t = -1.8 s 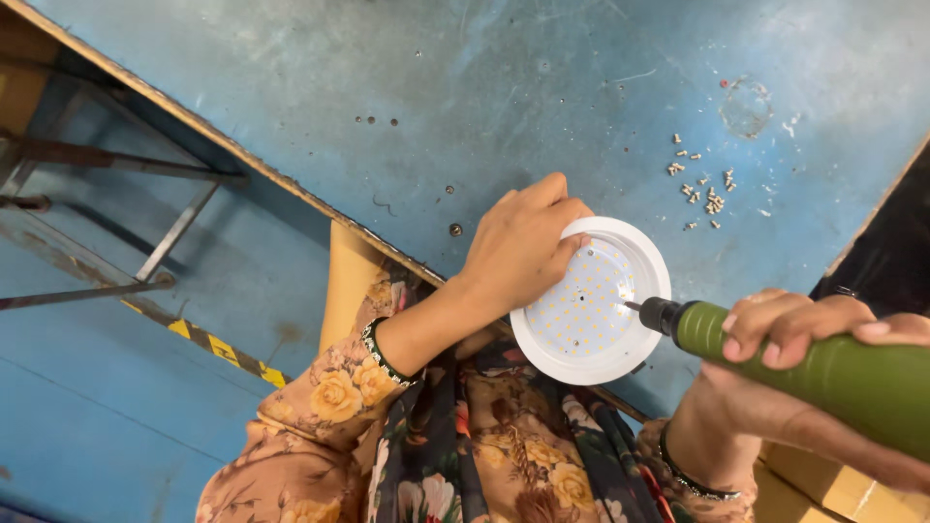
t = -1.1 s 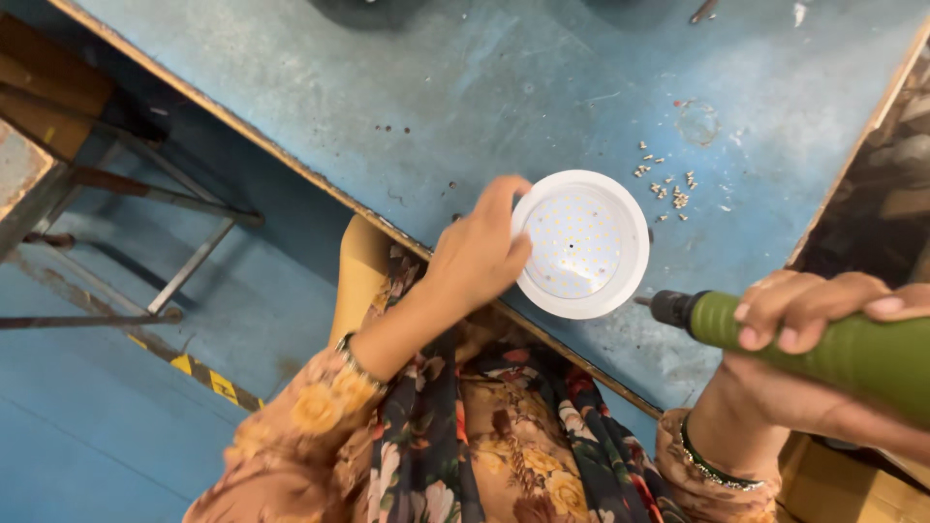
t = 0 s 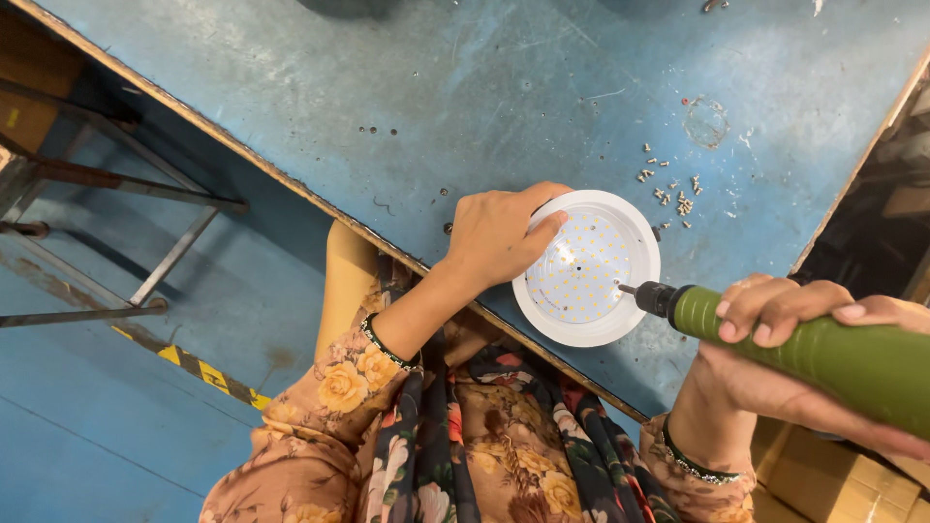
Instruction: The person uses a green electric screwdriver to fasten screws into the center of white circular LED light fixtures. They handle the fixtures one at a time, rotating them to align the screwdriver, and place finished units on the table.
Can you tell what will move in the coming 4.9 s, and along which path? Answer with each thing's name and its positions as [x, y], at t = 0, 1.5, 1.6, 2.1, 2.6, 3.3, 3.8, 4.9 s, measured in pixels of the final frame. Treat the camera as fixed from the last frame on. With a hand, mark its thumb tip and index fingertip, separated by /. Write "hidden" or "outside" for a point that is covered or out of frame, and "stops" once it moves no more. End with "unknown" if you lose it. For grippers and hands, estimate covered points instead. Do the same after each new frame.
green electric screwdriver: [806, 349] [739, 361] [724, 362] [861, 282] [870, 255] [809, 301] [770, 306] [865, 239]
white round LED light fixture: [586, 269] [588, 240] [584, 240] [600, 215] [613, 238] [586, 237] [576, 225] [576, 251]
left hand: [564, 215]/[570, 195] [563, 216]/[575, 189] [561, 214]/[572, 186] [526, 209]/[514, 187] [555, 182]/[548, 163] [553, 185]/[554, 163] [551, 183]/[556, 161] [532, 206]/[528, 192]
right hand: [923, 482]/[835, 310] [720, 385]/[814, 360] [706, 394]/[786, 353] outside/[857, 235] outside/[849, 203] [905, 401]/[786, 278] [851, 388]/[798, 272] [874, 246]/[887, 211]

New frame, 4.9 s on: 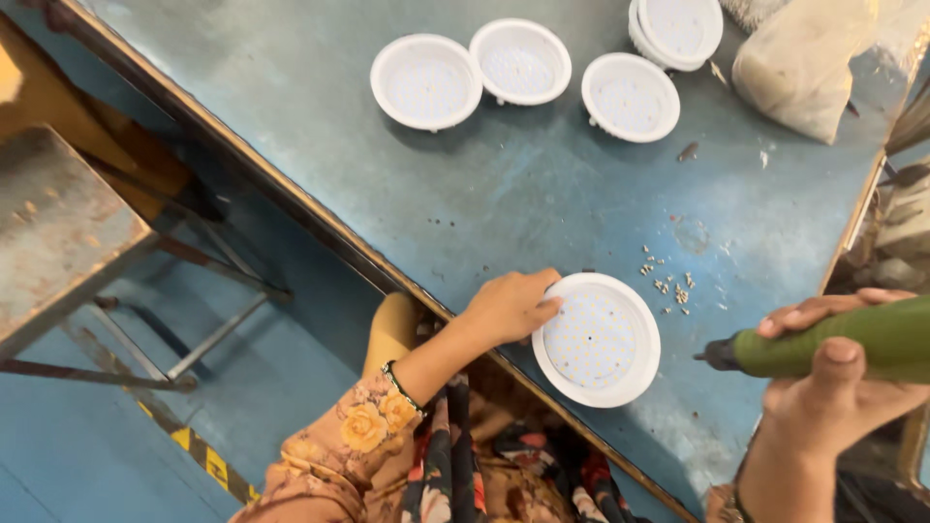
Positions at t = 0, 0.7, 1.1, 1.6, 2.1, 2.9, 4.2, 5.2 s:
green electric screwdriver: [843, 344] [906, 321] [918, 340] outside [922, 255] [787, 224] stops
white round LED light fixture: [596, 340] [618, 89] [647, 98] [647, 98] [647, 98] [647, 98] hidden hidden
white round LED light fixture: [520, 61] [520, 61] [512, 74] [568, 239] [650, 337] stops
left hand: [558, 302]/[554, 291] [572, 100]/[556, 96] [522, 129]/[521, 110] [548, 297]/[561, 283] [578, 402]/[600, 381] [593, 307]/[601, 288] [578, 312]/[599, 286] [589, 311]/[606, 274]
right hand: [831, 342]/[845, 318] [771, 346]/[804, 316] [815, 349]/[833, 330] [859, 329]/[873, 303] [836, 313]/[885, 271] [638, 343]/[647, 318] [636, 332]/[641, 324] [639, 331]/[641, 324]

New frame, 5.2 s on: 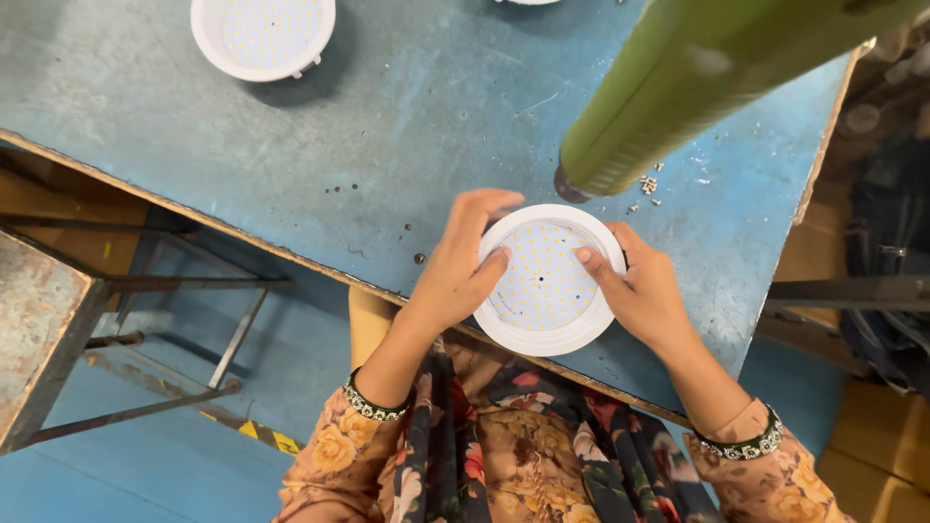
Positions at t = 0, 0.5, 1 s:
left hand: [504, 250]/[513, 201] [530, 311]/[558, 275] [529, 312]/[555, 277]
right hand: [580, 251]/[588, 240] [609, 232]/[617, 234] [606, 234]/[600, 223]

